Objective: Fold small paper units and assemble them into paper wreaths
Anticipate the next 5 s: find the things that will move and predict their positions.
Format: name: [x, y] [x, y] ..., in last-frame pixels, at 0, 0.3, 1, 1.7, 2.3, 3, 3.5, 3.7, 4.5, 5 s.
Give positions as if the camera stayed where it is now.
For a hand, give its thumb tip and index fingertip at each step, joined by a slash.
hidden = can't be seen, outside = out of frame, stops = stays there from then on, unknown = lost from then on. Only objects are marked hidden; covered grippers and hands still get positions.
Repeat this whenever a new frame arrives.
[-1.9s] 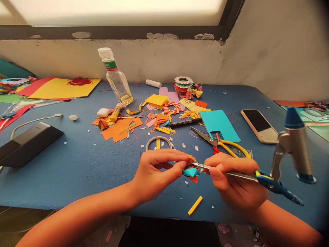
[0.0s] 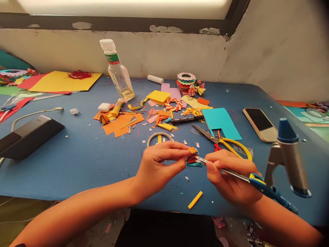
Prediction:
metal drawing compass with blue hinge: [264, 185] [256, 183] [260, 190] [258, 192] [256, 192] [265, 173] [266, 178] [265, 180] [262, 187] [263, 188]
right hand: [203, 166]/[209, 176] [203, 163]/[208, 176] [204, 165]/[208, 174] [205, 167]/[208, 178] [204, 166]/[205, 177] [205, 164]/[213, 168] [204, 165]/[211, 174] [204, 166]/[211, 175] [205, 165]/[212, 181] [205, 167]/[211, 181]

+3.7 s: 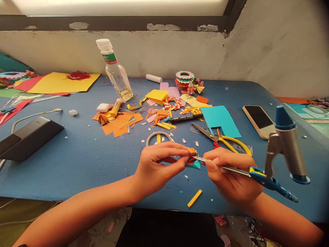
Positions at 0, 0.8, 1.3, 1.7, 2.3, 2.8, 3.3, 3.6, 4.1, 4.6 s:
metal drawing compass with blue hinge: [264, 177] [261, 184] [262, 185] [259, 186] [272, 189] [262, 189] [257, 187] [254, 183] [253, 176] [247, 178]
right hand: [203, 164]/[210, 173] [204, 164]/[211, 179] [204, 165]/[210, 179] [202, 165]/[207, 174] [203, 166]/[214, 183] [203, 165]/[208, 175] [203, 165]/[206, 176] [202, 164]/[206, 177] [200, 164]/[205, 176] [199, 168]/[206, 180]

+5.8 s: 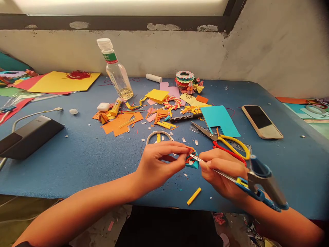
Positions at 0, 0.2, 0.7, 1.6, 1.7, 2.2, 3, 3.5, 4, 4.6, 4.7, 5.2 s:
metal drawing compass with blue hinge: [252, 188] [254, 186] [249, 176] [253, 188] [258, 184] [222, 150] [224, 156] [225, 159] [224, 161] [225, 158] [225, 156] [228, 154]
orange and teal folded paper piece: [192, 158] [192, 159] [192, 159] [192, 159] [192, 160] [189, 153] [189, 154] [189, 154] [188, 156] [190, 153] [190, 152] [191, 142]
left hand: [189, 157]/[195, 154] [188, 157]/[194, 156] [188, 156]/[195, 154] [189, 158]/[193, 158] [188, 155]/[192, 158] [185, 151]/[186, 151] [186, 152]/[187, 151] [184, 154]/[188, 151] [184, 154]/[183, 152] [176, 145]/[178, 147] [173, 141]/[176, 141] [186, 152]/[185, 145]
right hand: [199, 170]/[201, 175] [202, 166]/[204, 175] [199, 162]/[203, 173] [200, 165]/[202, 175] [200, 165]/[205, 176] [191, 147]/[205, 145] [191, 149]/[206, 146] [191, 150]/[206, 148] [189, 150]/[206, 150] [191, 148]/[206, 148] [192, 146]/[207, 147] [196, 140]/[213, 140]

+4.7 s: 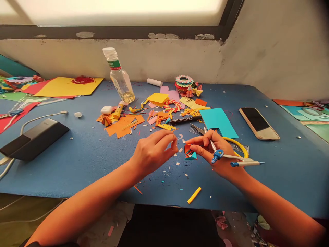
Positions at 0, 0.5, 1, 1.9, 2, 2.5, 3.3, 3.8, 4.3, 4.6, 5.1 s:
metal drawing compass with blue hinge: [222, 155] [225, 153] [225, 156] [221, 153] [220, 152] [230, 162] [221, 185] [220, 186] [224, 177] [216, 170] [215, 167]
orange and teal folded paper piece: [190, 152] [190, 142] [187, 142] [186, 144] [186, 145] [187, 149] [191, 164] [191, 163] [188, 153] [187, 149] [189, 149]
left hand: [174, 141]/[176, 142] [186, 152]/[185, 145] [185, 150]/[188, 142] [184, 150]/[188, 142] [185, 150]/[188, 142] [183, 148]/[188, 140] [186, 157]/[195, 153] [186, 158]/[195, 152] [184, 152]/[188, 143] [183, 151]/[186, 142] [185, 152]/[189, 147]
right hand: [191, 146]/[205, 147] [195, 141]/[211, 140] [194, 143]/[208, 142] [192, 147]/[202, 142] [192, 146]/[202, 142] [196, 148]/[207, 147] [197, 164]/[213, 177] [206, 169]/[217, 186] [193, 161]/[217, 160] [192, 156]/[210, 154] [189, 156]/[207, 153]

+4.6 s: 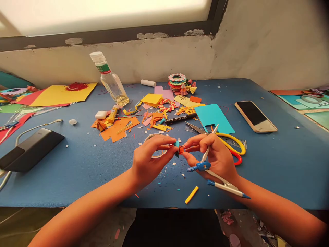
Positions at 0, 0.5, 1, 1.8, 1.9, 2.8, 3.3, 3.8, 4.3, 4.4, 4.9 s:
metal drawing compass with blue hinge: [209, 169] [207, 166] [207, 165] [208, 167] [211, 165] [214, 168] [214, 172] [216, 165] [215, 166] stops
left hand: [175, 151]/[176, 142] [178, 152]/[180, 147] [176, 157]/[184, 152] [181, 161]/[187, 155] [183, 164]/[186, 155] [177, 156]/[180, 148] [175, 155]/[178, 146] [175, 151]/[179, 147] [176, 153]/[182, 152] [175, 152]/[181, 149] [175, 149]/[178, 147]
right hand: [185, 156]/[202, 153] [182, 156]/[199, 152] [185, 150]/[201, 150] stops

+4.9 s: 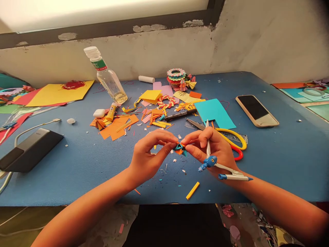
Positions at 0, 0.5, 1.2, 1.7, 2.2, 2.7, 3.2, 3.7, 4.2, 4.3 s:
metal drawing compass with blue hinge: [215, 163] [207, 167] [202, 169] [202, 166] [201, 171] [200, 170] [199, 169] [205, 164] [207, 153] [207, 153]
orange and teal folded paper piece: [180, 149] [178, 149] [177, 149] [177, 149] [178, 152] [179, 153] [178, 148] [183, 143] [178, 139] [178, 139]
left hand: [175, 146]/[178, 143] [176, 151]/[181, 145] [178, 150]/[177, 145] [175, 149]/[178, 143] [177, 150]/[179, 147] [180, 150]/[182, 147] [179, 148]/[179, 148] [181, 151]/[183, 145] [175, 148]/[182, 144] [174, 148]/[181, 144]
right hand: [187, 147]/[203, 148] [184, 150]/[198, 151] [182, 152]/[193, 156] [182, 150]/[194, 156] [185, 156]/[196, 164] [193, 153]/[193, 166] [189, 155]/[190, 165] [190, 148]/[201, 155] [182, 144]/[198, 142] [182, 145]/[197, 142]

